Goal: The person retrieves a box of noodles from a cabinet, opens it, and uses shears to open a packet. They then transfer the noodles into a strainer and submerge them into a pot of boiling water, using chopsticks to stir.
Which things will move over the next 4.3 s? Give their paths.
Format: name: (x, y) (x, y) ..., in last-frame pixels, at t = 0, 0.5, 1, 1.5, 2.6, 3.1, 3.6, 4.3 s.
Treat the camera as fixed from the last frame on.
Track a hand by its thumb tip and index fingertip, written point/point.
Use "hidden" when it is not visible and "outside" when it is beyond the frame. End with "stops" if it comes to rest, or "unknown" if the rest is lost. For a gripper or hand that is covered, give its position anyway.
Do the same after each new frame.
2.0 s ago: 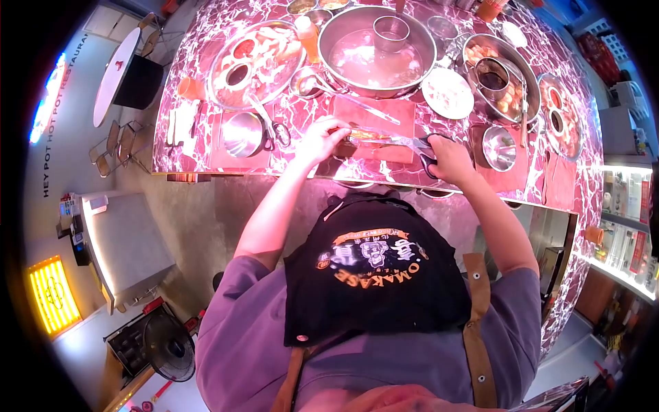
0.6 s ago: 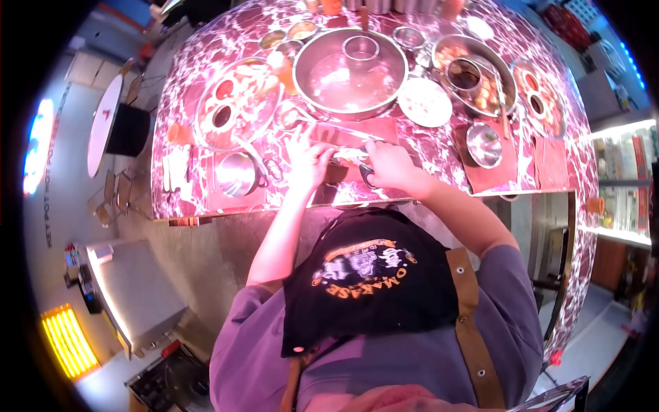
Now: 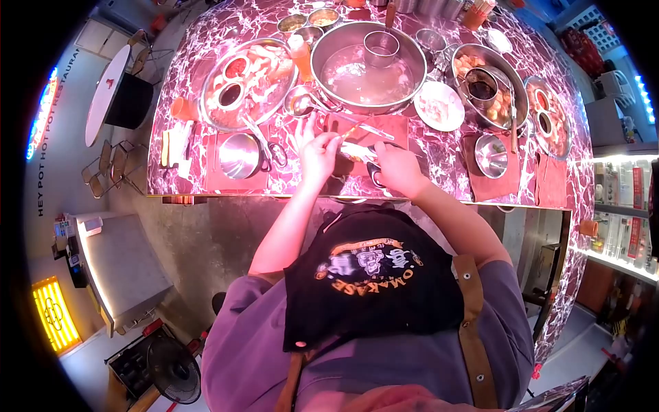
black-handled kitchen shears: (372, 165) (431, 153) (433, 146) stops
instant noodle packet wrapper: (356, 152) (355, 151) (352, 151) (354, 150) (328, 137) (330, 145) (352, 151) (496, 328)
square instant noodle block: hidden hidden hidden hidden (352, 143) (358, 68) (347, 77) (347, 77)
left hand: (338, 139)/(336, 135) (328, 139)/(329, 139) (332, 142)/(328, 140) (333, 145)/(331, 142) (316, 144)/(321, 147) (319, 147)/(322, 147) (338, 145)/(344, 146) (409, 161)/(408, 158)
right hand: (378, 170)/(383, 154) (440, 166)/(443, 152) (366, 148)/(358, 140) (357, 151)/(355, 140) (361, 147)/(364, 132) (364, 68)/(370, 64) (371, 165)/(371, 147) (511, 343)/(513, 349)

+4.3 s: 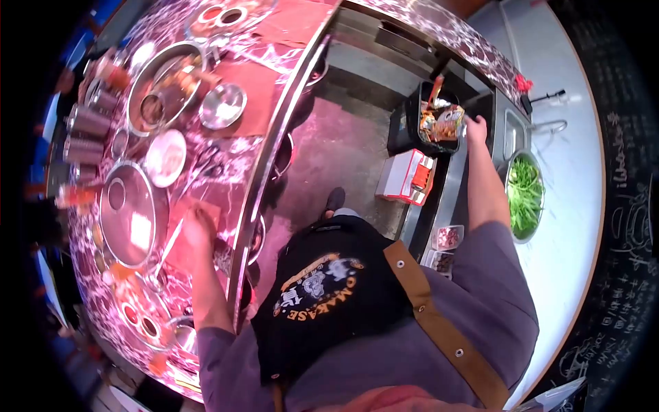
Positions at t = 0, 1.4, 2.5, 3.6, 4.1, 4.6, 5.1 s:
instant noodle packet wrapper: (447, 124) (425, 119) stops
white disposable bowl: hidden hidden hidden (338, 305) (234, 286) (184, 271) (180, 263)
white disposable bowl: hidden hidden hidden (338, 305) (236, 287) (197, 204) (192, 204)
left hand: (199, 211)/(198, 209) (336, 216)/(331, 211) (463, 369)/(461, 363) (314, 323)/(315, 315) (225, 316)/(220, 299) (196, 291)/(193, 286) (243, 278)/(247, 278)
right hand: (466, 118)/(476, 116) (444, 393)/(439, 392) outside (441, 357)/(447, 352) (252, 277)/(248, 271) (206, 201)/(207, 199) (324, 240)/(325, 240)

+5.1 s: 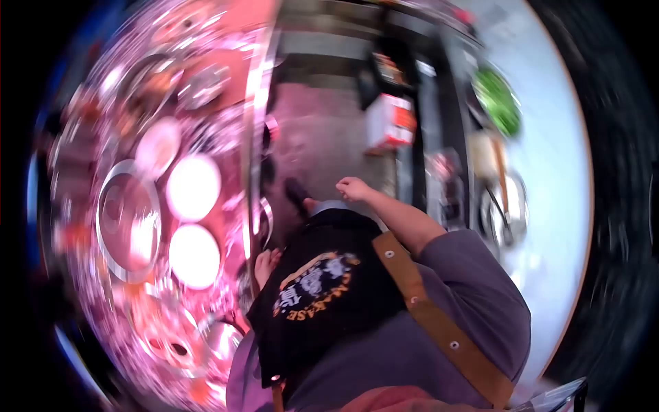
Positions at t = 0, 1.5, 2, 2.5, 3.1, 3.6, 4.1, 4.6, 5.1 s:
wooden-handled mesh strainer: (504, 191) (509, 199) (515, 167) (513, 167) (516, 168) (520, 174) (526, 168) (525, 173) (530, 162)
pair of long black chopsticks: hidden (495, 246) (494, 244) (502, 245) (512, 236) (501, 235) (516, 258) (528, 251) (551, 257)
left hand: (265, 251)/(269, 251) (497, 167)/(494, 164) (495, 155)/(492, 155) (493, 164)/(491, 164) (496, 166)/(493, 167) (511, 171)/(508, 172) (519, 168)/(516, 169) (515, 170)/(513, 171) (518, 162)/(517, 164)
right hand: (338, 185)/(338, 187) (512, 257)/(509, 254) (513, 258)/(509, 255) (510, 265)/(511, 260) (528, 242)/(525, 238) (513, 247)/(512, 242) (524, 274)/(526, 268) (548, 250)/(544, 247) (571, 248)/(565, 247)

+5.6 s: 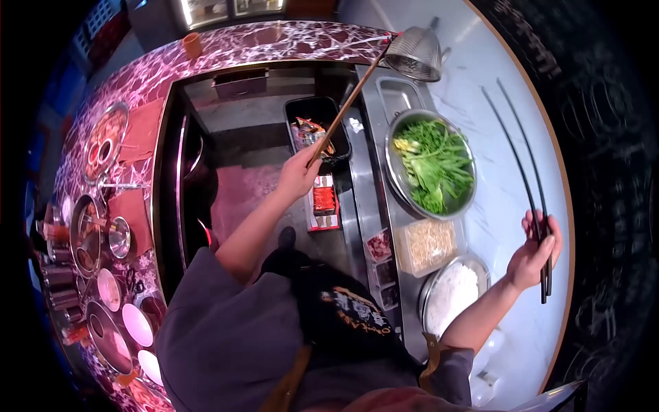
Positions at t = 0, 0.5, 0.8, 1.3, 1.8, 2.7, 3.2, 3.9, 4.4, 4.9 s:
wooden-handled mesh strainer: (355, 91) (320, 70) (318, 66) (458, 191) (477, 277) (486, 293) (478, 307) (479, 335) (487, 324) (497, 319)
pair of long black chopsticks: (530, 185) (436, 32) (423, 62) (470, 343) (463, 338) (500, 368) (558, 392) (517, 366) (480, 355) (518, 356)
portion of white noodles: hidden hidden hidden hidden hidden (502, 314) (553, 331) (503, 333) (514, 320) (524, 315)
left hand: (320, 159)/(322, 137) (284, 132)/(287, 111) (288, 128)/(290, 106) (378, 209)/(393, 198) (417, 294)/(431, 282) (445, 312)/(453, 298) (456, 316)/(460, 309) (471, 339)/(463, 336) (467, 339)/(468, 329) (483, 331)/(482, 323)
right hand: (553, 239)/(551, 217) (426, 51)/(427, 43) (425, 82)/(420, 82) (479, 368)/(476, 361) (465, 351)/(463, 344) (488, 403)/(493, 394) outside (528, 375)/(523, 369) (490, 372)/(485, 367) (510, 398)/(512, 388)

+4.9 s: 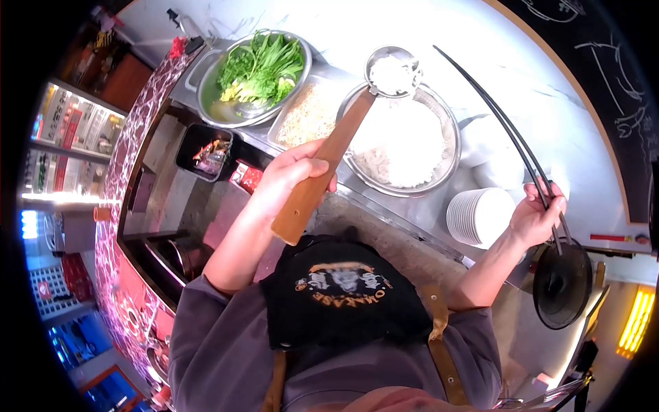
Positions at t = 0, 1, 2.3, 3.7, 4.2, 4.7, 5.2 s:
wooden-handled mesh strainer: (348, 125) (362, 100) outside outside stops
pair of long black chopsticks: (513, 132) (513, 121) outside outside outside outside outside
portion of white noodles: (392, 74) (424, 24) outside outside outside outside outside
left hand: (321, 164)/(342, 150) (320, 170)/(338, 127) outside outside outside outside outside
right hand: (563, 202)/(554, 185) (543, 191)/(537, 179) outside outside outside outside outside

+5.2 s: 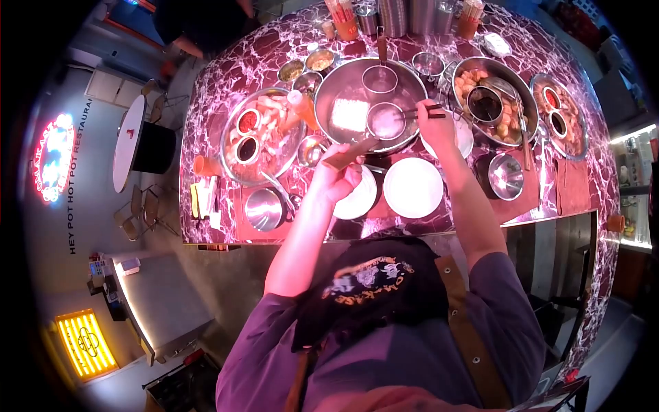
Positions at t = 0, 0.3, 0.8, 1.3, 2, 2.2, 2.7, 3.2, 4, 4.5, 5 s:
wooden-handled mesh strainer: (367, 143) (368, 145) (368, 149) (370, 148) (368, 148) (366, 148) (364, 149) (361, 148) (357, 148) (351, 159) (362, 176)
pair of long black chopsticks: (420, 112) (416, 123) (422, 119) (416, 126) (418, 122) (423, 119) (430, 120) (419, 120) (436, 115) (462, 121) (478, 127)
portion of white noodles: (386, 123) (388, 125) (389, 127) (389, 126) (386, 126) (385, 126) (381, 126) (377, 126) (373, 127) (371, 125) (382, 132)
left hand: (347, 142)/(365, 142) (345, 146)/(362, 151) (344, 149)/(362, 153) (347, 148)/(362, 153) (344, 152)/(360, 155) (343, 151)/(360, 157) (344, 152)/(363, 152) (345, 153)/(357, 157) (345, 155)/(362, 157) (329, 199)/(343, 178) (338, 228)/(357, 208)
right hand: (417, 106)/(416, 107) (417, 116)/(416, 117) (421, 114)/(421, 115) (417, 118)/(416, 119) (420, 116)/(418, 118) (431, 112)/(429, 114) (434, 111)/(434, 115) (424, 111)/(423, 115) (452, 107)/(445, 108) (490, 125)/(482, 122) (519, 146)/(507, 141)

